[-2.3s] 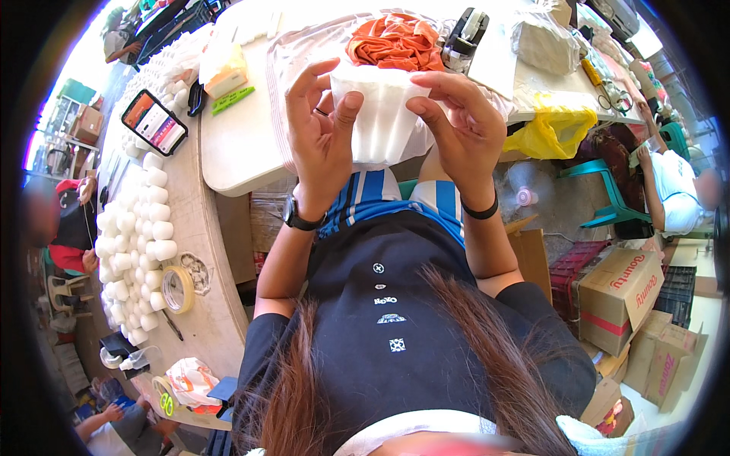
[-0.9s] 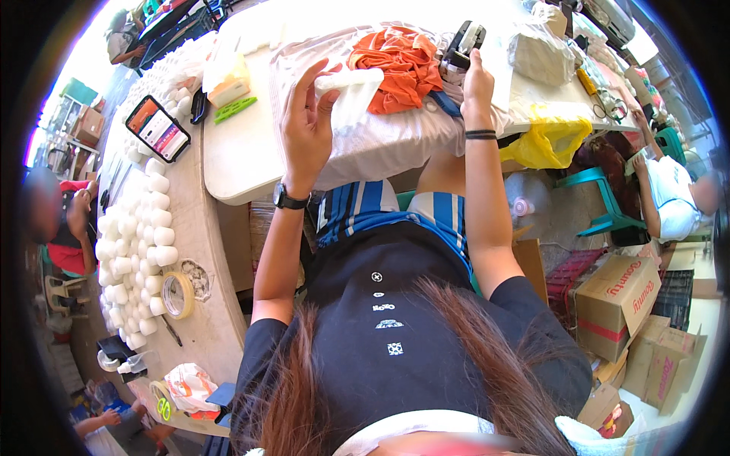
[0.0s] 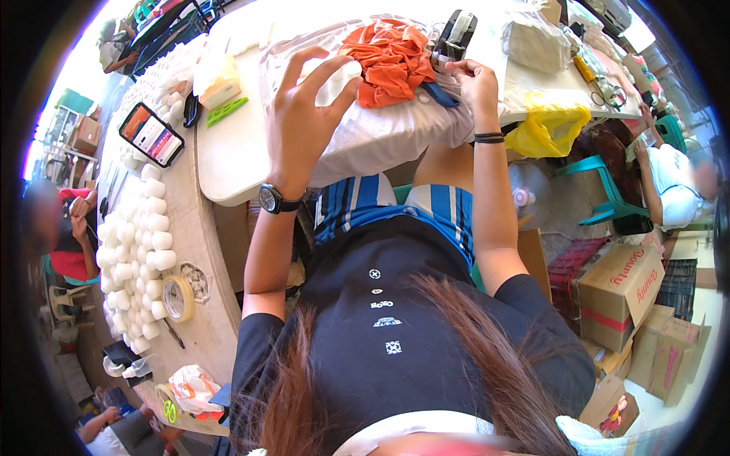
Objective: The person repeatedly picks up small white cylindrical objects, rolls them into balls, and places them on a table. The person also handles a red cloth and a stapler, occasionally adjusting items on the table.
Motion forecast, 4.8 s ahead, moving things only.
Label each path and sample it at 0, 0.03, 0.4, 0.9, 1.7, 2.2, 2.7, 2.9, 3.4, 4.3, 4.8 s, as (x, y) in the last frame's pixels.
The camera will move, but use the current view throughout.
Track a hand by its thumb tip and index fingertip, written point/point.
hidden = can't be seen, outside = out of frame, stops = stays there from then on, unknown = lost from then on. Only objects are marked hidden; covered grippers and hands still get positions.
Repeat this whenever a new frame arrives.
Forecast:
wrapped pack of white candles: (339, 83) (337, 83) (335, 80) (335, 79) (335, 79) (341, 99) (333, 97) (330, 101) (329, 95) (330, 91) (329, 88)
left hand: (360, 82)/(346, 59) (361, 83)/(347, 61) (359, 84)/(344, 64) (358, 84)/(342, 64) (359, 85)/(343, 64) (361, 105)/(337, 58) (351, 110)/(346, 75) (348, 108)/(350, 87) (349, 106)/(332, 60) (344, 97)/(338, 85) (343, 92)/(336, 74)
right hand: (448, 66)/(450, 67) (448, 66)/(450, 66) (446, 61)/(446, 66) (443, 48)/(436, 54) (442, 70)/(446, 71) (409, 64)/(388, 74) (370, 74)/(357, 81) (375, 72)/(358, 80) (370, 68)/(367, 83) (366, 82)/(366, 101) (352, 90)/(354, 96)

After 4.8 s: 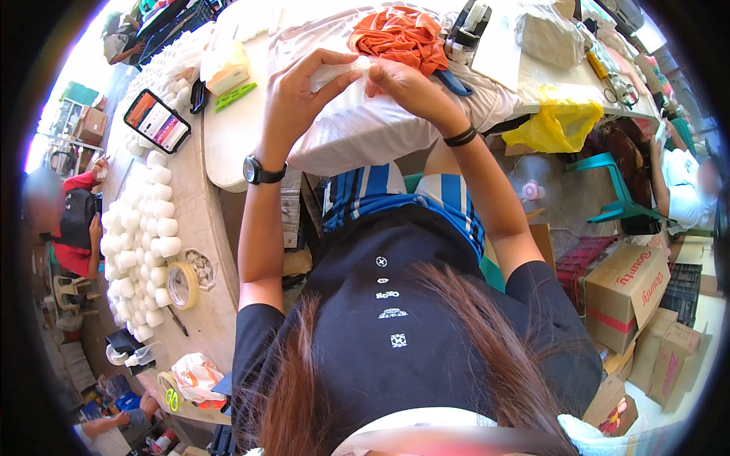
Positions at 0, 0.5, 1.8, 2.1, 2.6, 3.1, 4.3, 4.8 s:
wrapped pack of white candles: (340, 73) (332, 67) (344, 106) (346, 115) (353, 118) (360, 98) (392, 139) (400, 147)
left hand: (355, 76)/(348, 58) (348, 68)/(334, 49) (349, 122)/(333, 87) (351, 134)/(333, 86) (347, 129)/(349, 110) (342, 114)/(343, 93) (394, 149)/(350, 103) (416, 165)/(381, 117)
right hand: (364, 75)/(365, 82) (339, 109)/(369, 63) (433, 69)/(422, 74) (378, 101)/(380, 118) (380, 116)/(385, 134) (365, 103)/(359, 135) (419, 192)/(422, 100) (417, 155)/(418, 124)

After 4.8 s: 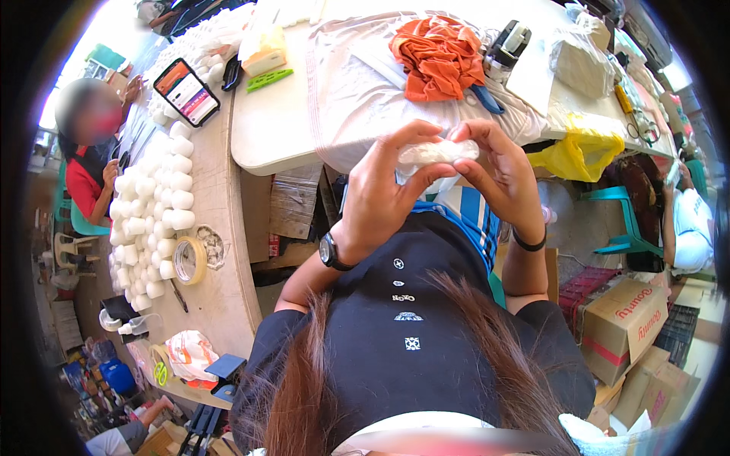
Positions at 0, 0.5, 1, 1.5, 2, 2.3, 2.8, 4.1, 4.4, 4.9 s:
wrapped pack of white candles: (437, 154) (461, 185) hidden hidden hidden hidden hidden hidden hidden hidden
clear plastic bag: hidden hidden hidden hidden (531, 85) (532, 90) (436, 85) (362, 62) (353, 74) (365, 97)
left hand: (450, 174)/(425, 122) (412, 179)/(400, 160) (428, 184)/(430, 175) (438, 185)/(439, 176) (443, 133)/(452, 124) (415, 123)/(422, 118) (419, 72)/(392, 46) (308, 63)/(287, 48) (344, 66)/(332, 54) (354, 84)/(346, 85)
right hand: (451, 165)/(455, 134) (477, 205)/(473, 180) (432, 158)/(441, 150) (429, 191)/(431, 182) (536, 80)/(541, 82) (547, 79)/(550, 80) (461, 70)/(446, 83) (410, 49)/(413, 51) (358, 57)/(373, 58) (305, 9)/outside

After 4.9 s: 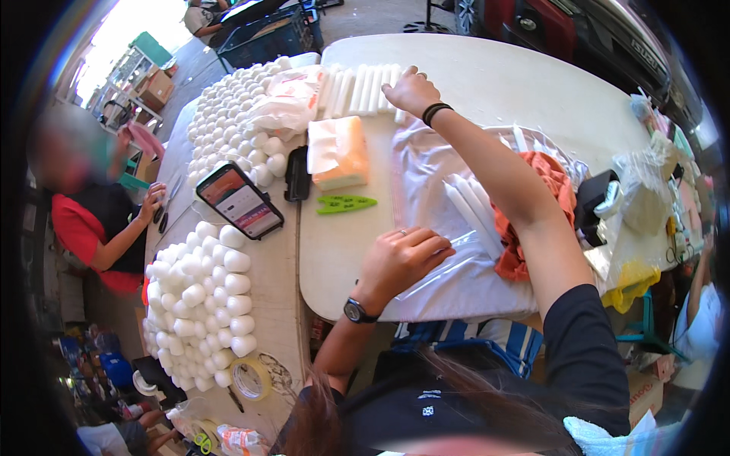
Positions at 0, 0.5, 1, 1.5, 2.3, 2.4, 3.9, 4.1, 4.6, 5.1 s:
clear plastic bag: (459, 269) (448, 277) (452, 264) (458, 332) (415, 297) (416, 297) (452, 297) (448, 290) (438, 281) (441, 274)
bunch of white candles: (384, 90) (403, 72) (432, 90) (473, 225) (481, 242) (480, 240) (492, 225) (490, 221) (505, 196) (444, 108)
single white candle: hidden hidden hidden hidden hidden hidden hidden hidden (503, 235) (429, 169)
left hand: (451, 254)/(442, 250) (453, 253)/(443, 248) (442, 254)/(437, 248) (468, 328)/(470, 315) (424, 287)/(416, 269) (422, 285)/(414, 267) (444, 299)/(447, 280) (437, 287)/(439, 270) (423, 275)/(422, 259) (423, 270)/(423, 257)
right hand: (384, 87)/(418, 71) (390, 88)/(415, 75) (426, 116)/(423, 115) (443, 241)/(457, 212) (449, 258)/(459, 239) (448, 257)/(458, 238) (469, 234)/(482, 213) (470, 234)/(480, 213) (488, 207)/(490, 190) (434, 85)/(429, 85)

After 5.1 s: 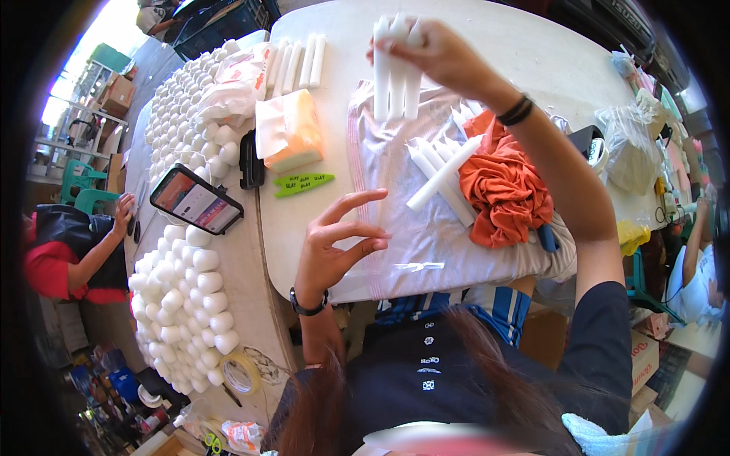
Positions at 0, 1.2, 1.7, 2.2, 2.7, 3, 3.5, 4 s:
clear plastic bag: (408, 249) (405, 247) (397, 233) (344, 245) (347, 220) (366, 204) (409, 210) hidden
bunch of white candles: (396, 68) (328, 67) (342, 45) (454, 192) (445, 182) (442, 197) (445, 179) (543, 183)
left hand: (387, 246)/(386, 234) (394, 246)/(394, 236) (380, 230)/(379, 220) (340, 240)/(338, 230) (321, 223)/(318, 207) (337, 206)/(342, 186) (393, 204)/(397, 178) (450, 201)/(437, 166)
right hand: (381, 45)/(377, 46) (322, 58)/(331, 51) (326, 41)/(320, 52) (419, 203)/(423, 179) (416, 218)/(417, 199) (435, 228)/(432, 206) (473, 198)/(478, 178) (464, 202)/(454, 167)

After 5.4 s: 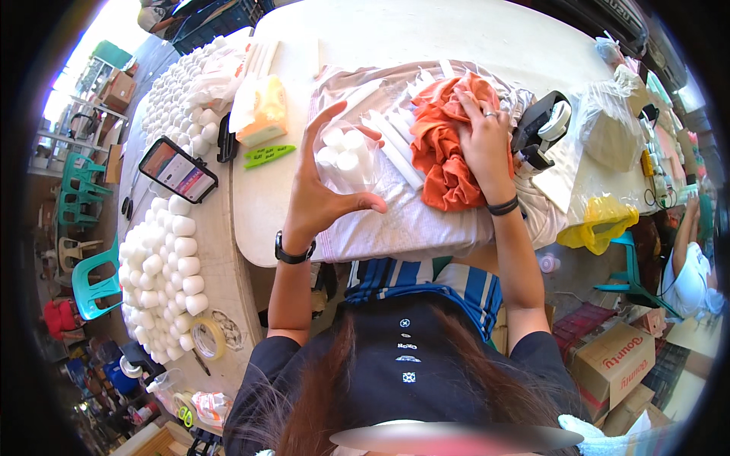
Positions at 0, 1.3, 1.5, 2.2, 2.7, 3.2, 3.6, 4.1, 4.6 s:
clear plastic bag: (347, 162) (345, 154) (346, 157) (386, 215) (385, 238) (391, 250) (380, 249) (380, 203) (390, 216)
bunch of white candles: (346, 157) (344, 151) (344, 157) (385, 209) (383, 236) (391, 256) (381, 256) (391, 203) (390, 216)
crumpled orange-red cloth: (456, 142) (477, 112) (468, 137) stops
left hand: (390, 197)/(347, 108) (389, 166)/(312, 96) (398, 185)/(333, 92) (402, 211)/(383, 151) (408, 238)/(368, 163) (403, 234)/(373, 164) (378, 224)/(353, 162) (272, 199)/(252, 144) (402, 250)/(374, 197)
right hand: (456, 119)/(460, 95) (485, 70)/(476, 16) (426, 200)/(406, 120) (398, 248)/(390, 221) (415, 244)/(402, 224) (421, 253)/(397, 246) (415, 249)/(396, 258) (430, 225)/(425, 201) (417, 228)/(402, 213)

